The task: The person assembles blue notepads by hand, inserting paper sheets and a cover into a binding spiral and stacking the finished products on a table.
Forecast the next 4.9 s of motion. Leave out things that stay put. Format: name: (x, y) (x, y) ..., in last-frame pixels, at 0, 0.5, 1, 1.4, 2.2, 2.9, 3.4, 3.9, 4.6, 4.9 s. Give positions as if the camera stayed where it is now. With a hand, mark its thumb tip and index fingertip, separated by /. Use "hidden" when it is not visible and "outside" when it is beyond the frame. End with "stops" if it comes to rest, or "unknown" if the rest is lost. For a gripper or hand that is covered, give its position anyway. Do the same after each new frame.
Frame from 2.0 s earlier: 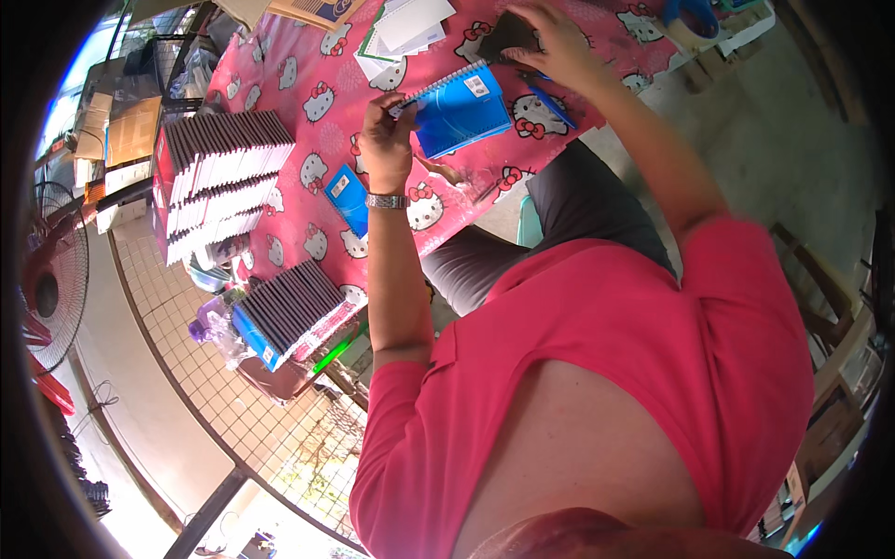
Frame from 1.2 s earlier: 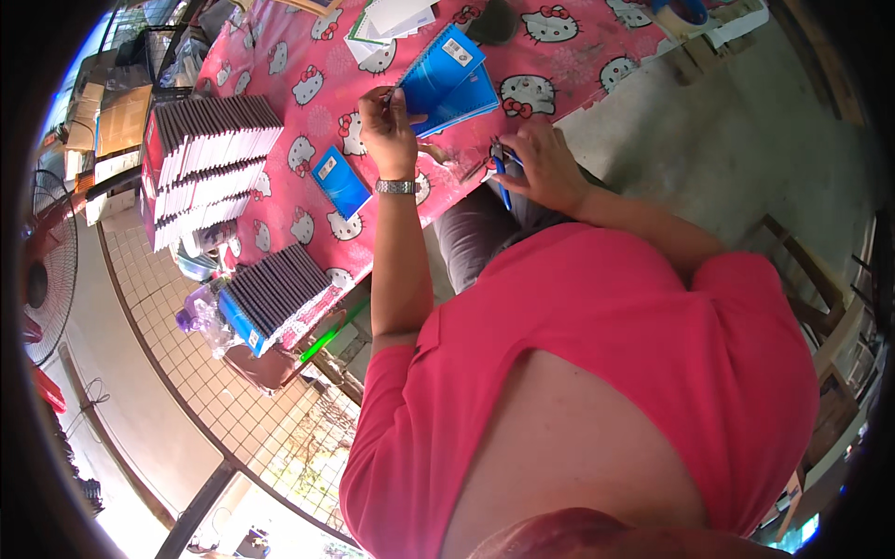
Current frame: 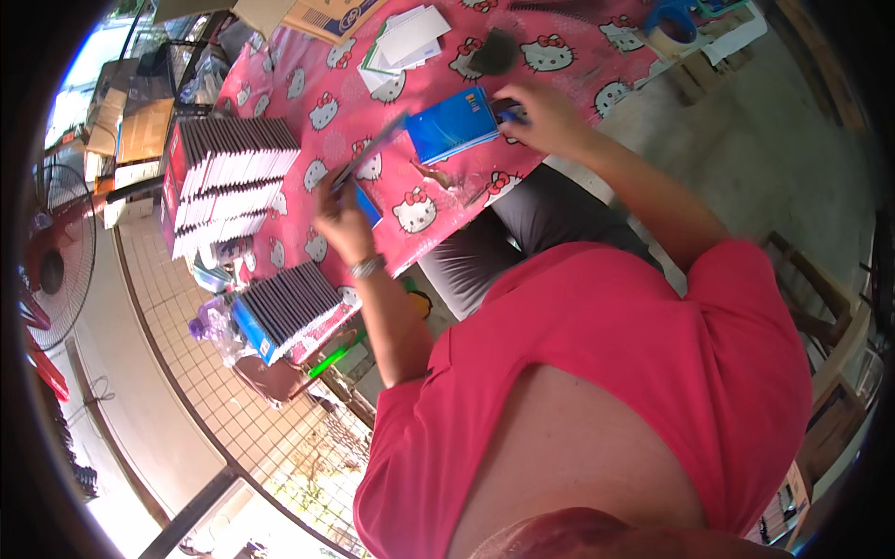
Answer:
blue-handled pliers: (509, 112) (569, 82) (569, 82) (569, 82) (569, 82) (569, 82) (569, 82) (569, 82) (569, 82) (532, 114)
dark green pad: (494, 52) (494, 52) (494, 52) (494, 52) (489, 59) (477, 96) (467, 89) (440, 95) (498, 58) (499, 55)
blue notepad: (369, 151) (357, 203) stops
blue notepad: (452, 124) (462, 111) (450, 114) (448, 113) (452, 113) (451, 124) (443, 117) (442, 117) (446, 102) (443, 101)
binding spiral: hidden hidden (476, 97) (460, 106) (461, 115) (477, 124) (464, 115) (447, 117) (441, 86) (441, 84)
left hand: (350, 177)/(342, 164) (459, 141)/(455, 123) (442, 121)/(442, 104) (451, 117)/(447, 97) (461, 121)/(449, 109) (473, 133)/(451, 111) (459, 125)/(433, 107) (435, 123)/(419, 110) (415, 116)/(410, 114) (421, 111)/(411, 107)
right hand: (501, 126)/(498, 95) (555, 2)/outside (486, 98)/(472, 91) (474, 102)/(459, 98) (491, 78)/(482, 56) (491, 113)/(463, 102) (484, 104)/(449, 99) (456, 106)/(426, 103) (505, 63)/(502, 29) (549, 125)/(546, 88)

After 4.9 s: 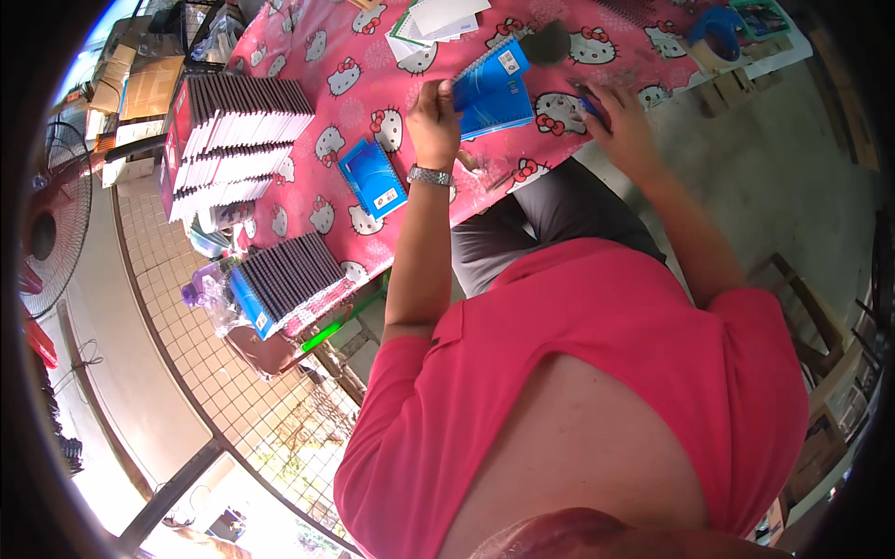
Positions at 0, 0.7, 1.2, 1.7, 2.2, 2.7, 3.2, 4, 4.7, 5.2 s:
blue-handled pliers: (593, 106) (485, 106) (484, 116) (596, 109) stops
dark green pad: (547, 43) (547, 43) (547, 43) (547, 43) (547, 43) (547, 43) (547, 43) (514, 71) (506, 76) (497, 65)
blue notepad: (487, 77) (495, 68) (487, 75) (368, 174) stops
blue notepad: (502, 110) (502, 110) (502, 110) (502, 110) (499, 92) (498, 89) (503, 89) (497, 97) (489, 91) (483, 91)
binding spiral: hidden hidden hidden hidden hidden (509, 77) (510, 86) (505, 105) (492, 96) (481, 98)
left hand: (455, 85)/(445, 80) (451, 96)/(445, 88) (451, 101)/(449, 92) (367, 209)/(352, 213) (491, 134)/(501, 118) (486, 92)/(477, 81) (507, 99)/(505, 79) (505, 112)/(485, 91) (464, 103)/(455, 84) (460, 104)/(453, 87)
right hand: (585, 119)/(588, 81) (483, 130)/(470, 88) (478, 133)/(472, 109) (585, 49)/(585, 27) (596, 1)/outside (519, 73)/(508, 62) (525, 86)/(516, 68) (523, 91)/(494, 63) (531, 83)/(491, 64) (504, 90)/(476, 77)

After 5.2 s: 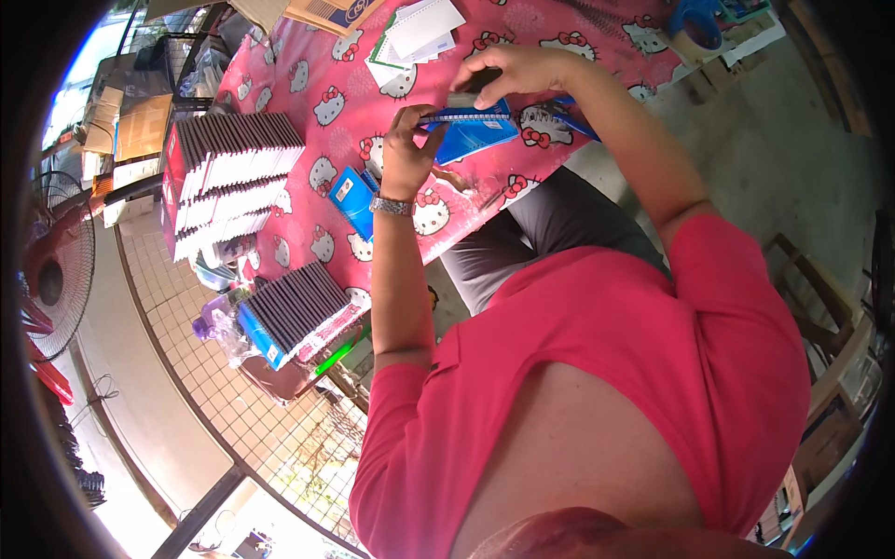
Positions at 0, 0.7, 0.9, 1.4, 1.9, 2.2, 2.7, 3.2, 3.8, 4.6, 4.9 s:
blue-handled pliers: (569, 117) (566, 128) (534, 136) (460, 148) (507, 136) (575, 129) stops
dark green pad: (475, 84) (534, 56) (534, 56) (534, 56) (534, 56) (534, 56) (534, 56) (534, 56) (534, 56) (503, 90) (497, 98)
blue notepad: (460, 117) (460, 112) (460, 108) (459, 105) (417, 122) (371, 212) (363, 195) stops
blue notepad: (478, 138) (478, 138) (478, 138) (478, 138) (478, 138) (478, 138) (477, 116) stops
binding spiral: (464, 117) (453, 90) (453, 87) (455, 88) hidden hidden hidden hidden hidden hidden hidden
binding spiral: hidden hidden hidden hidden hidden hidden hidden (492, 98) (493, 107) (491, 123) (489, 119)
left hand: (444, 125)/(435, 110) (428, 122)/(420, 116) (430, 116)/(420, 111) (427, 128)/(422, 124) (383, 150)/(378, 139) (345, 167)/(340, 162) (474, 149)/(480, 132) (473, 115)/(460, 103) (491, 121)/(485, 100) (493, 132)/(469, 113) (494, 132)/(468, 111)
right hand: (484, 109)/(456, 97) (573, 140)/(571, 103) (535, 150)/(534, 101) (474, 168)/(459, 123) (507, 159)/(498, 120) (566, 73)/(569, 52) (581, 8)/outside (505, 97)/(496, 88) (501, 111)/(494, 86) (520, 108)/(488, 104) (521, 107)/(494, 101)

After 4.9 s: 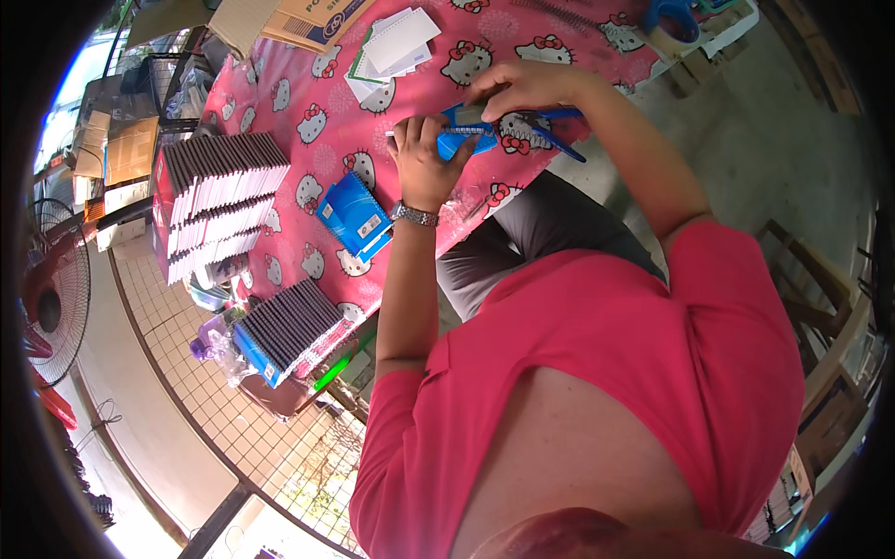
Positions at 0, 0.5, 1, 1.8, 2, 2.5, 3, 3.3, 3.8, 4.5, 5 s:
dark green pad: (473, 109) (452, 108) (443, 106) (429, 99) (427, 105) (435, 88) (413, 114) (416, 105) (493, 42) (498, 52) (498, 52)
blue notepad: (452, 138) (438, 138) (432, 136) (434, 133) (433, 133) (434, 126) (435, 134) (437, 128) (441, 114) (420, 140) (422, 141)
binding spiral: (468, 130) (456, 131) (445, 128) (444, 129) (443, 127) (443, 120) (446, 128) (447, 123) (441, 98) (434, 110) (428, 120)
left hand: (474, 142)/(447, 123) (451, 139)/(429, 124) (431, 139)/(414, 125) (430, 137)/(409, 123) (431, 137)/(410, 124) (427, 136)/(416, 127) (429, 141)/(414, 127) (429, 135)/(411, 118) (425, 127)/(414, 120) (420, 130)/(412, 131) (423, 134)/(413, 130)
right hand: (498, 116)/(472, 112) (477, 115)/(447, 109) (454, 104)/(424, 105) (440, 110)/(420, 110) (435, 103)/(412, 106) (442, 85)/(424, 86) (433, 113)/(415, 116) (425, 105)/(410, 112) (484, 47)/(484, 26) (424, 117)/(426, 112) (449, 98)/(438, 82)

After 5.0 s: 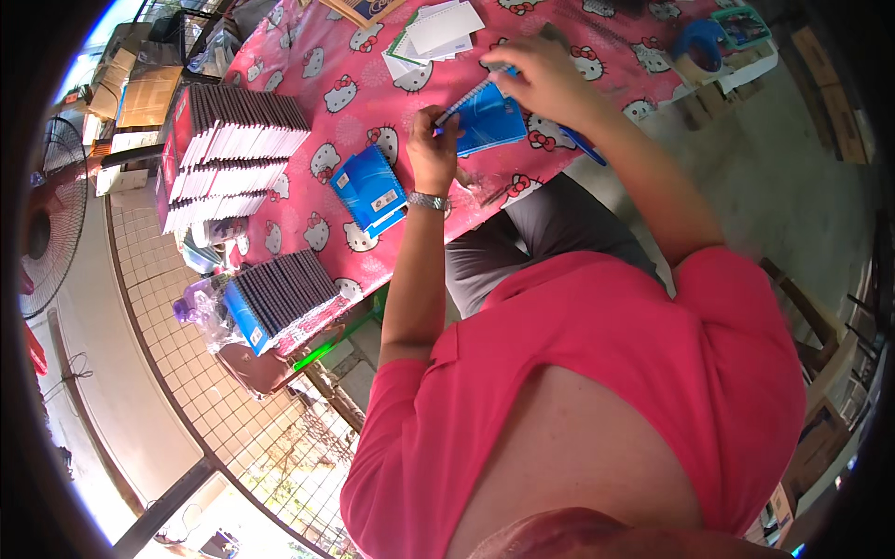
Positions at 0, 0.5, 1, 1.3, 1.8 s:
blue-handled pliers: (582, 143) (582, 143) (582, 143) (576, 127) (569, 112)
binding spiral: (463, 101) (445, 114) (468, 98) (479, 81) (477, 78)
right hand: (490, 81)/(481, 65) (460, 107)/(453, 107) (494, 81)/(477, 56) (569, 134)/(573, 102) (559, 126)/(563, 94)

